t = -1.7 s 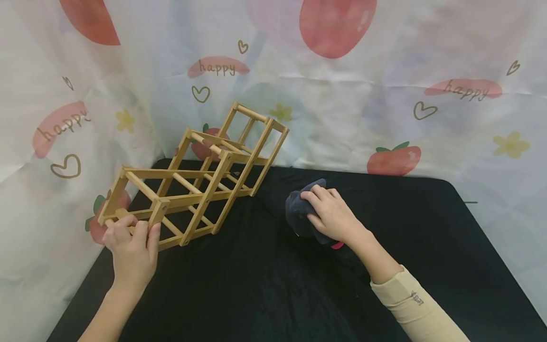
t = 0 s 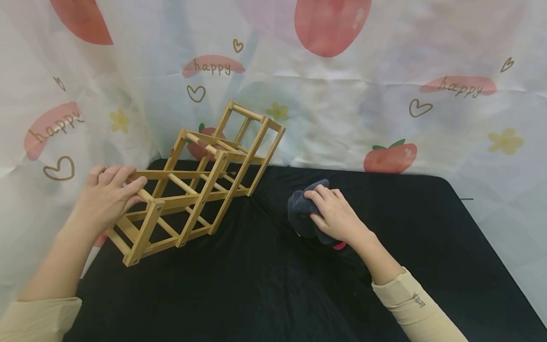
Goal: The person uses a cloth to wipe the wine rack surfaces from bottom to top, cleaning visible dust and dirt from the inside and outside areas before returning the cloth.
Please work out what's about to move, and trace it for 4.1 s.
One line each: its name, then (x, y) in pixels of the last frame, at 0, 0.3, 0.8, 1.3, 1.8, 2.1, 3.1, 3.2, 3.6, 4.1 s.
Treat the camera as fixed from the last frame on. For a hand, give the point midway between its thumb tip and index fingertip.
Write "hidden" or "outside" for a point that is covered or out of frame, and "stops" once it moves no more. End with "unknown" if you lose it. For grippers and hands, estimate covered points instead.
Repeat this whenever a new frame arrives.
wooden lattice wine rack: (203, 182) (203, 184) (208, 186) (216, 189) (224, 191) (228, 191) (259, 188) stops
dark blue cloth with pink trim: (310, 212) (312, 212) (312, 212) (316, 212) (321, 210) (322, 210) (340, 203) stops
left hand: (155, 189) (158, 189) (173, 196) (193, 202) (217, 203) (230, 204) (291, 197) (293, 197) (294, 196) (245, 151)
right hand: (317, 203) (319, 203) (321, 203) (324, 202) (330, 199) (331, 198) (345, 194) stops

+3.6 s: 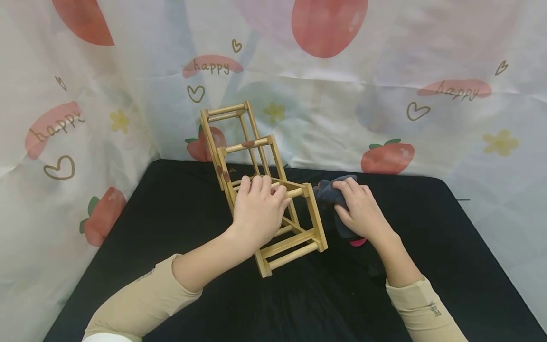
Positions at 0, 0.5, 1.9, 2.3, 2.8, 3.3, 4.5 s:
wooden lattice wine rack: (258, 188) (257, 189) (261, 188) (263, 187) (265, 185) (266, 183) (270, 180)
dark blue cloth with pink trim: (339, 203) (339, 204) (346, 203) (362, 199) (374, 197) (387, 199) (401, 204)
left hand: (291, 197) (243, 152) (241, 164) (246, 166) (252, 170) (266, 172) (288, 173)
right hand: (344, 194) (343, 194) (353, 190) (373, 184) (392, 182) (408, 184) (425, 189)

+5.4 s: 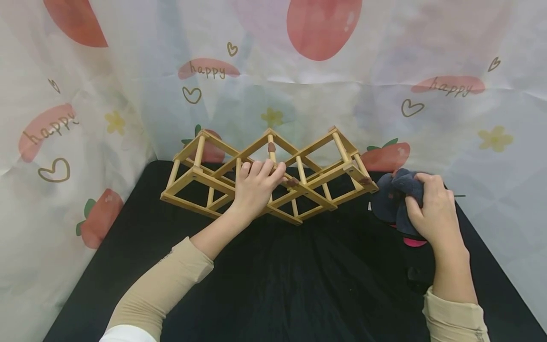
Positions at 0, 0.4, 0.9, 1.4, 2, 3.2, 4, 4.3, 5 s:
dark blue cloth with pink trim: (399, 201) (398, 203) (400, 204) (393, 197) (381, 186) (369, 184) (384, 198) (387, 197) (382, 198)
left hand: (293, 171) (293, 171) (246, 166) (194, 168) (197, 178) stops
right hand: (422, 186) (423, 188) (424, 187) (410, 176) (392, 164) (374, 177) (386, 190) (391, 188) (382, 190)

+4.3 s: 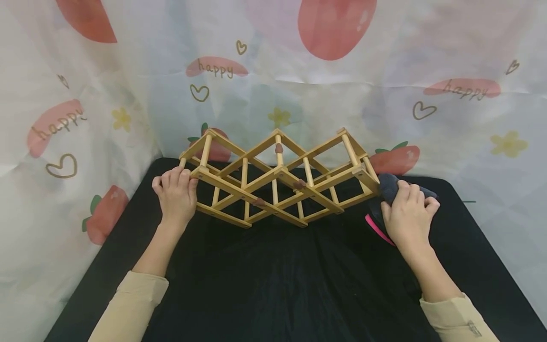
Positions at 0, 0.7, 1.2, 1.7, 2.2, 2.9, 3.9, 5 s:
dark blue cloth with pink trim: (397, 201) (391, 203) (379, 196) (394, 204) (381, 197) (392, 196) (314, 191) (302, 190)
right hand: (401, 193) (392, 194) (384, 186) (392, 196) (383, 186) (397, 183) (316, 182) (300, 181)

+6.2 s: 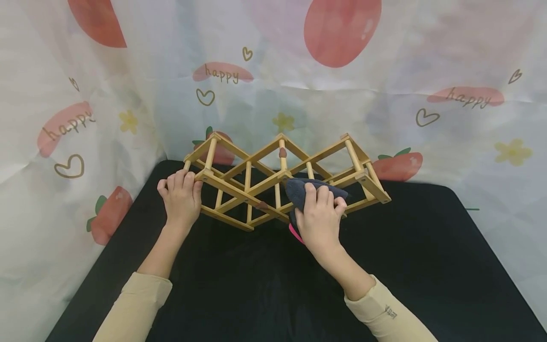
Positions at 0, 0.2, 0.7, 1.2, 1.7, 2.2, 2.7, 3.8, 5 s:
dark blue cloth with pink trim: (312, 202) (305, 199) (319, 206) (302, 197) (317, 204) (305, 197) (309, 206) (271, 213) (272, 210)
right hand: (312, 195) (305, 192) (317, 200) (302, 189) (317, 197) (305, 190) (309, 205) (272, 211) (267, 207)

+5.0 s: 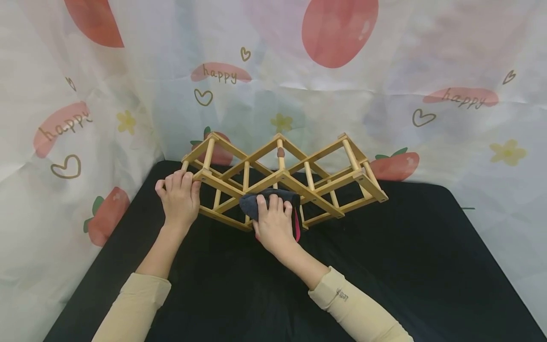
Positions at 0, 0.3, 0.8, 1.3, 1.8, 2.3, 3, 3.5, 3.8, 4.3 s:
dark blue cloth with pink trim: (270, 210) (270, 210) (271, 211) (283, 219) (283, 219) (271, 211) (273, 212) (283, 218) (277, 214) (275, 213)
right hand: (266, 207) (265, 206) (268, 207) (279, 215) (278, 213) (267, 206) (269, 207) (277, 211) (272, 208) (271, 208)

